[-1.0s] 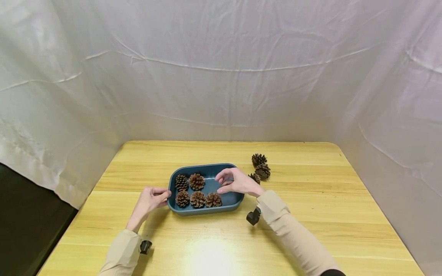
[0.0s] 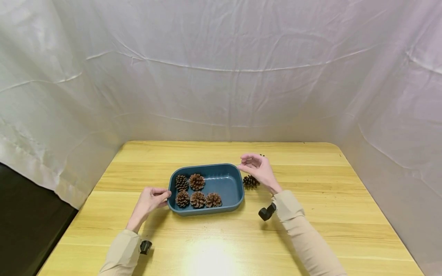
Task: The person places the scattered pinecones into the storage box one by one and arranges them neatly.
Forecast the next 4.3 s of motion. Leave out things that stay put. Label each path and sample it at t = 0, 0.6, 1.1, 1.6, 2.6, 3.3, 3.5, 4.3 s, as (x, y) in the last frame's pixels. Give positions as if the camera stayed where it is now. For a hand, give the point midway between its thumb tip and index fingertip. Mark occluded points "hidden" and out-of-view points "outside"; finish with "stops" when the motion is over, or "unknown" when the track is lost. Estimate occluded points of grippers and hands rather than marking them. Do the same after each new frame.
right hand: (241, 164) (261, 154) (273, 154) (276, 157) (273, 162) (270, 163) (269, 163) (266, 164)

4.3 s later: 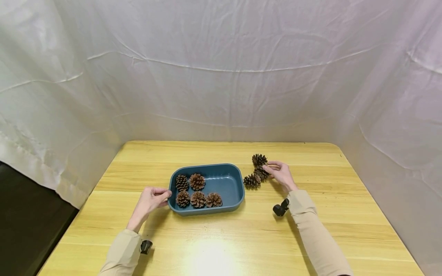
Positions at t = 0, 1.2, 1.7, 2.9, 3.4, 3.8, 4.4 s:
brown pinecone: (261, 173) (261, 171) (262, 169) (252, 163) (244, 165) (236, 168) (227, 172)
right hand: (266, 165) (266, 165) (268, 164) (257, 159) (248, 161) (241, 164) (231, 168)

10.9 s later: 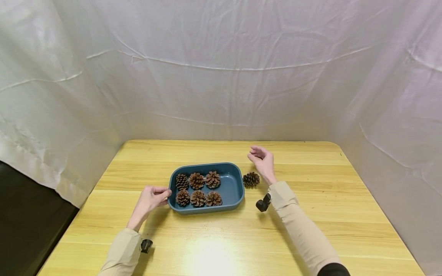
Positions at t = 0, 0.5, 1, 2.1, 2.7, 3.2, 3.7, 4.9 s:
right hand: (251, 151) (260, 150) (265, 151) (267, 154) (266, 156) (267, 156) (263, 158) (262, 153)

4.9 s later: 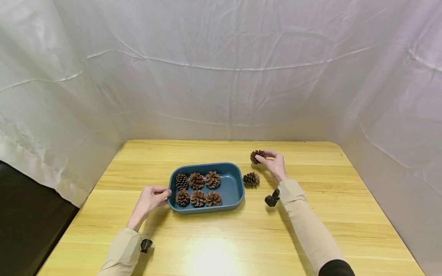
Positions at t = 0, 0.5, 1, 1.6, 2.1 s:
brown pinecone: (258, 157) (255, 155) (252, 152) (248, 151) hidden
right hand: (262, 153) (259, 151) (257, 149) (253, 147) unknown

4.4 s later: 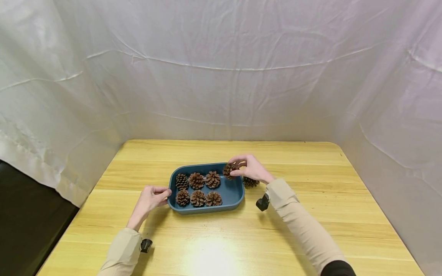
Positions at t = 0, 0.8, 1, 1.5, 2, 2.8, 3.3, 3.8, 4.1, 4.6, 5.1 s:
right hand: (230, 169) (228, 172) (229, 172) (229, 174) (229, 173) (232, 169) (240, 165) (252, 163) (256, 166) (258, 170) (259, 172)

